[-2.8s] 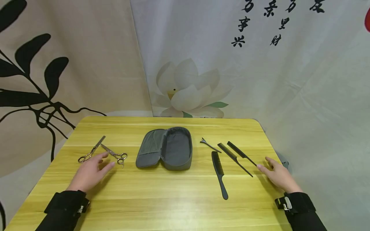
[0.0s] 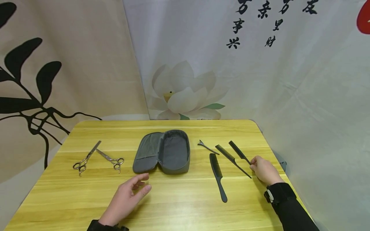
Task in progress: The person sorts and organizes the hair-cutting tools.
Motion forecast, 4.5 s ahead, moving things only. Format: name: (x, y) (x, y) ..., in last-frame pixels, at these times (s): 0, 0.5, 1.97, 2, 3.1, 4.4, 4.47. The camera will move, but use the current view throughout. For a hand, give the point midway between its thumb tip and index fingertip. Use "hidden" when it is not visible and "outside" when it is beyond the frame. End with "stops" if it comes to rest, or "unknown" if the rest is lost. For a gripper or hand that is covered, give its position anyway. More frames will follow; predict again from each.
black rat-tail comb: (241, 154) (242, 153) (249, 143) (249, 143) (238, 160) (225, 157) (225, 155)
left hand: (149, 179) (149, 179) (147, 180) (147, 180) (152, 180) (156, 182) (156, 182)
right hand: (249, 166) (250, 165) (252, 157) (252, 157) (240, 157) (221, 157) (221, 156)

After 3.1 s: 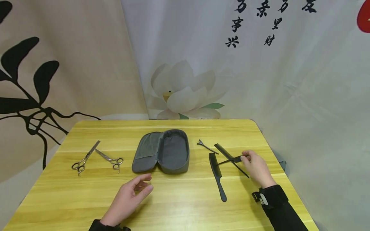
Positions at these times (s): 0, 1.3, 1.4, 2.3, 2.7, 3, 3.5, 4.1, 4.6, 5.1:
black rat-tail comb: (237, 159) (224, 156) (224, 155) (189, 166) (188, 163) (179, 160) (184, 161) (183, 161) (179, 159) (173, 154)
left hand: (151, 180) (156, 182) (155, 182) (190, 202) (190, 199) (186, 195) (188, 197) (189, 197) (183, 187) (174, 166)
right hand: (240, 157) (220, 156) (220, 155) (187, 176) (186, 177) (188, 180) (182, 189) (183, 191) (184, 187) (198, 183)

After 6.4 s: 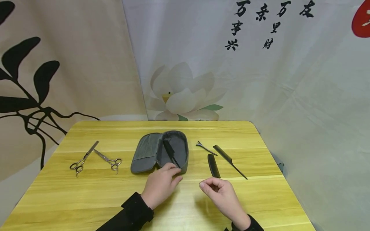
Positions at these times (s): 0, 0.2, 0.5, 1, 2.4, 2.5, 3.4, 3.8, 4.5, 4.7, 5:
black rat-tail comb: (172, 154) (172, 154) (173, 154) (176, 153) (171, 147) (170, 146) (172, 152) stops
left hand: (179, 175) (180, 174) (182, 172) (182, 168) (179, 165) (179, 164) (161, 167) (148, 182) (146, 187) (147, 187) (148, 184)
right hand: (198, 186) (198, 186) (198, 186) (197, 185) (185, 172) (185, 173) (197, 170) (232, 164) (237, 170) stops

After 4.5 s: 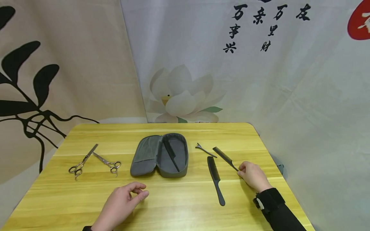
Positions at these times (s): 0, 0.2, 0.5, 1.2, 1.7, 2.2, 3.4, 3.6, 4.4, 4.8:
black fine-tooth rat-tail comb: (229, 162) (229, 162) (232, 161) (238, 160) (253, 153) (252, 147) (249, 147) (247, 147) (242, 148) (240, 148)
right hand: (236, 172) (236, 173) (236, 173) (238, 169) (245, 162) (247, 161) (245, 163) (244, 163) (240, 163) (239, 164)

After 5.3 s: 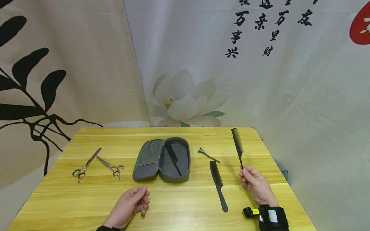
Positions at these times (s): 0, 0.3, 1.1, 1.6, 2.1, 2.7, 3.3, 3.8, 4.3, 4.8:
black fine-tooth rat-tail comb: (240, 152) (239, 152) (233, 152) (229, 152) (222, 152) (202, 155) (184, 162) (179, 164) stops
right hand: (239, 169) (239, 169) (234, 170) (231, 171) (224, 170) (206, 173) (195, 179) (191, 182) (191, 183) (190, 185)

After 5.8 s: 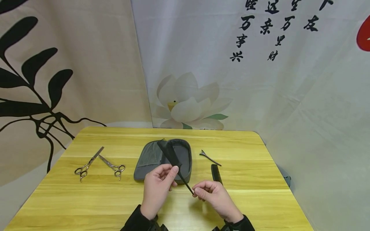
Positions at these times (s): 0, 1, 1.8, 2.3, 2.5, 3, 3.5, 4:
black fine-tooth rat-tail comb: (176, 165) (176, 155) (181, 157) (178, 153) (177, 153) (176, 151) stops
left hand: (175, 168) (176, 155) (184, 162) (185, 172) (185, 172) (183, 171) (179, 170) (180, 171)
right hand: (192, 189) (200, 185) (199, 185) (185, 181) (182, 181) (185, 180) (184, 184) (184, 185)

